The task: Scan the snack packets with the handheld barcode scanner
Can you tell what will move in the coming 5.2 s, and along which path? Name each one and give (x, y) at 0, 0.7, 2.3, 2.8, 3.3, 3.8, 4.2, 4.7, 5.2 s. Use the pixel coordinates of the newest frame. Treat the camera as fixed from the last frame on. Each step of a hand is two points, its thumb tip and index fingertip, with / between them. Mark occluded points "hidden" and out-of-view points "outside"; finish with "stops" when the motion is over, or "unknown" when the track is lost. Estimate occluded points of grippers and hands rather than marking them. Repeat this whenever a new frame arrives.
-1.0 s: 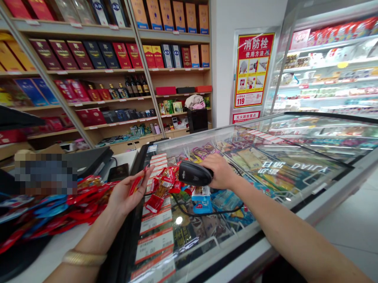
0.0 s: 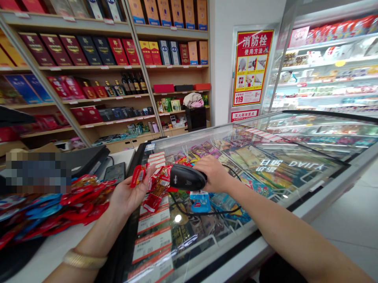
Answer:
black handheld barcode scanner: (188, 178) (202, 158) (205, 157) (203, 158) (196, 170) (196, 171) (203, 158) stops
red snack packet: (139, 176) (174, 172) hidden hidden hidden hidden hidden hidden hidden
red snack packet: hidden hidden (102, 160) (138, 163) (152, 167) (153, 169) (170, 177) hidden hidden
red snack packet: hidden hidden hidden hidden (112, 180) (112, 180) (112, 180) (117, 180) (124, 166)
left hand: (139, 176)/(146, 167) (180, 175)/(168, 165) (96, 161)/(88, 153) (141, 163)/(135, 156) (158, 169)/(149, 169) (159, 171)/(151, 171) (172, 176)/(172, 168) (125, 182)/(126, 179) unknown
right hand: (192, 185)/(190, 176) (205, 165)/(204, 157) (209, 164)/(206, 156) (206, 165)/(204, 157) (201, 176)/(199, 168) (201, 177)/(198, 170) (208, 165)/(205, 158) stops

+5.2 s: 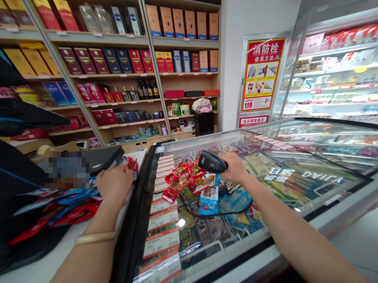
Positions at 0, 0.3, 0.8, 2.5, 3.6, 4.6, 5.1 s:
black handheld barcode scanner: (212, 163) (212, 162) (208, 168) (213, 162) (204, 169) (216, 157) (215, 158)
red snack packet: (139, 165) (144, 157) (165, 160) hidden hidden hidden hidden
blue snack packet: (111, 184) (111, 184) (111, 184) hidden (162, 166) (179, 188) (179, 188)
right hand: (216, 170)/(214, 163) (215, 169)/(214, 162) (210, 175)/(211, 167) (218, 169)/(214, 162) (206, 177)/(207, 170) (218, 163)/(219, 158) (218, 165)/(217, 159)

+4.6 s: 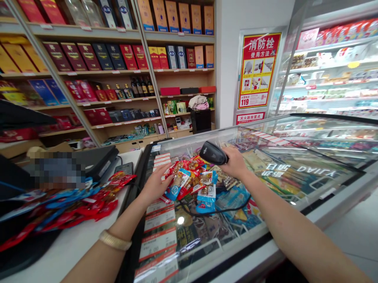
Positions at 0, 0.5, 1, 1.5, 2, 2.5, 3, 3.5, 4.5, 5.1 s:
black handheld barcode scanner: (213, 154) (212, 155) (211, 156) (207, 161) (202, 170) (212, 157) (212, 156) (211, 159) (202, 170) (201, 172)
red snack packet: (120, 182) (122, 178) (134, 179) (151, 164) (161, 166) (176, 171) hidden hidden hidden hidden
red snack packet: hidden hidden hidden hidden hidden hidden hidden hidden (146, 175) (158, 178)
left hand: (171, 175)/(172, 165) (134, 181)/(132, 179) (141, 179)/(137, 177) (144, 160)/(145, 165) (155, 164)/(156, 167) (176, 178)/(178, 170) (133, 175)/(128, 172) (118, 181)/(120, 185) (152, 174)/(165, 168) (162, 173)/(165, 173)
right hand: (215, 161)/(216, 156) (215, 163)/(215, 157) (214, 164)/(213, 157) (211, 168)/(210, 161) (208, 176)/(206, 170) (214, 165)/(213, 158) (216, 164)/(213, 156) (214, 166)/(214, 161) (206, 176)/(205, 168) (205, 178)/(203, 169)

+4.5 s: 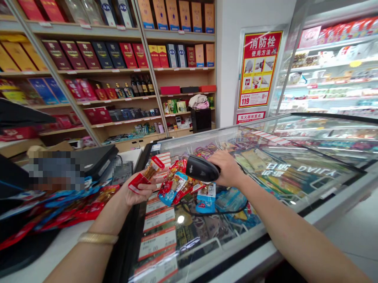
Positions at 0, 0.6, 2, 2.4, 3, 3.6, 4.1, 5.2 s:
black handheld barcode scanner: (202, 169) (201, 171) (206, 163) (206, 162) (203, 169) (205, 164) (211, 156) (208, 160)
red snack packet: (146, 175) (157, 178) (166, 184) (166, 184) (166, 184) (166, 184) hidden hidden
red snack packet: hidden hidden hidden hidden (154, 165) (156, 162) (174, 168) hidden
left hand: (152, 173)/(164, 167) (162, 172)/(164, 172) (126, 181)/(123, 182) unknown
right hand: (206, 175)/(205, 167) (204, 177)/(203, 169) (210, 170)/(208, 162) (211, 169)/(209, 162) (207, 175)/(205, 167) (208, 171)/(208, 164) (215, 164)/(214, 157) (213, 167)/(211, 161)

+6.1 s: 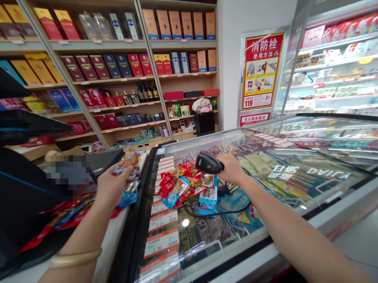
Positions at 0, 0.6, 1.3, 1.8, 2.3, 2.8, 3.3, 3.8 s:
black handheld barcode scanner: (209, 164) (204, 168) (211, 158) (211, 160) (211, 161) (210, 160) (206, 165) (200, 179)
clear and white snack packet: (126, 164) (163, 167) (186, 175) (179, 186) stops
clear and white snack packet: hidden hidden (111, 194) (122, 187) (131, 181) (125, 166) (148, 164) hidden
left hand: (133, 166)/(128, 163) (163, 172)/(163, 163) (183, 181)/(188, 169) (138, 182)/(127, 179) (131, 185)/(132, 177) (117, 165)/(119, 162) (136, 166)/(132, 164) unknown
right hand: (213, 171)/(212, 164) (205, 177)/(208, 169) (212, 167)/(214, 161) (214, 168)/(214, 162) (213, 168)/(214, 163) (213, 167)/(213, 162) (208, 173)/(210, 166) (203, 187)/(201, 177)

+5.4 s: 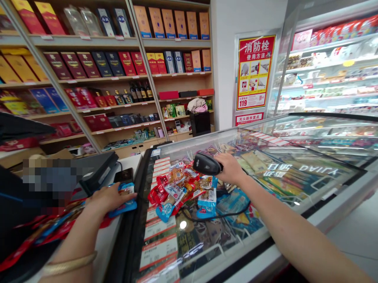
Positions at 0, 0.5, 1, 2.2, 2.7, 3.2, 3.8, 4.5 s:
black handheld barcode scanner: (207, 164) (207, 166) (206, 166) (202, 170) (205, 166) (205, 166) (204, 169) (198, 183)
blue snack packet: (123, 200) (124, 197) (121, 190) (159, 179) (156, 233) stops
blue snack packet: hidden hidden (115, 208) (115, 208) (115, 208) (119, 204) (130, 186) (151, 188)
left hand: (135, 191)/(121, 187) (126, 196)/(123, 179) (127, 174)/(134, 166) (157, 175)/(153, 162) (149, 175)/(144, 167) (128, 199)/(122, 191) (139, 178)/(144, 169) (158, 181)/(153, 186)
right hand: (211, 171)/(210, 166) (211, 173)/(208, 165) (209, 174)/(209, 166) (202, 180)/(204, 170) (206, 174)/(208, 168) (208, 173)/(208, 167) (205, 177)/(206, 168) (199, 193)/(199, 180)

